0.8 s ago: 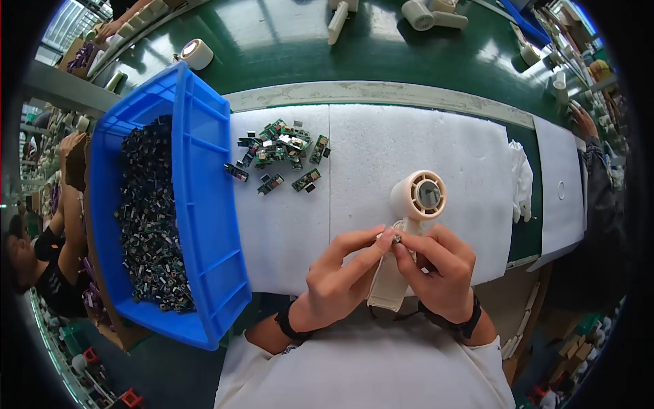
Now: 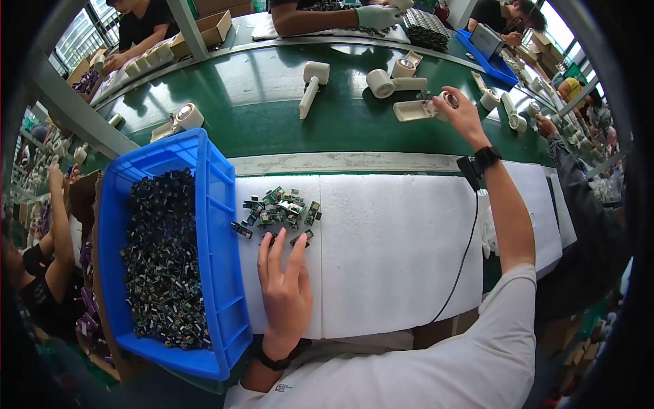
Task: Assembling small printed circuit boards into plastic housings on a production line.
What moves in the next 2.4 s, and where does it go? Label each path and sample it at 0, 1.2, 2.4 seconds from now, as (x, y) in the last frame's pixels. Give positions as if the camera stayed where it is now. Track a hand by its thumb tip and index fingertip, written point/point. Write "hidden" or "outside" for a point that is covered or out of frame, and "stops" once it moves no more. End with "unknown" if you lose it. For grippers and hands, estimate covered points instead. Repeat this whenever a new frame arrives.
cream plastic fan housing with circuit board: (427, 107) (391, 136) (391, 136)
cream plastic fan housing: (393, 84) (425, 240) (404, 275)
small green circuit board: (302, 237) (316, 261) hidden
left hand: (299, 263)/(304, 242) (314, 271)/(318, 257) (385, 339)/(395, 330)
right hand: (431, 104)/(437, 93) (428, 287)/(419, 277) (400, 298)/(380, 291)

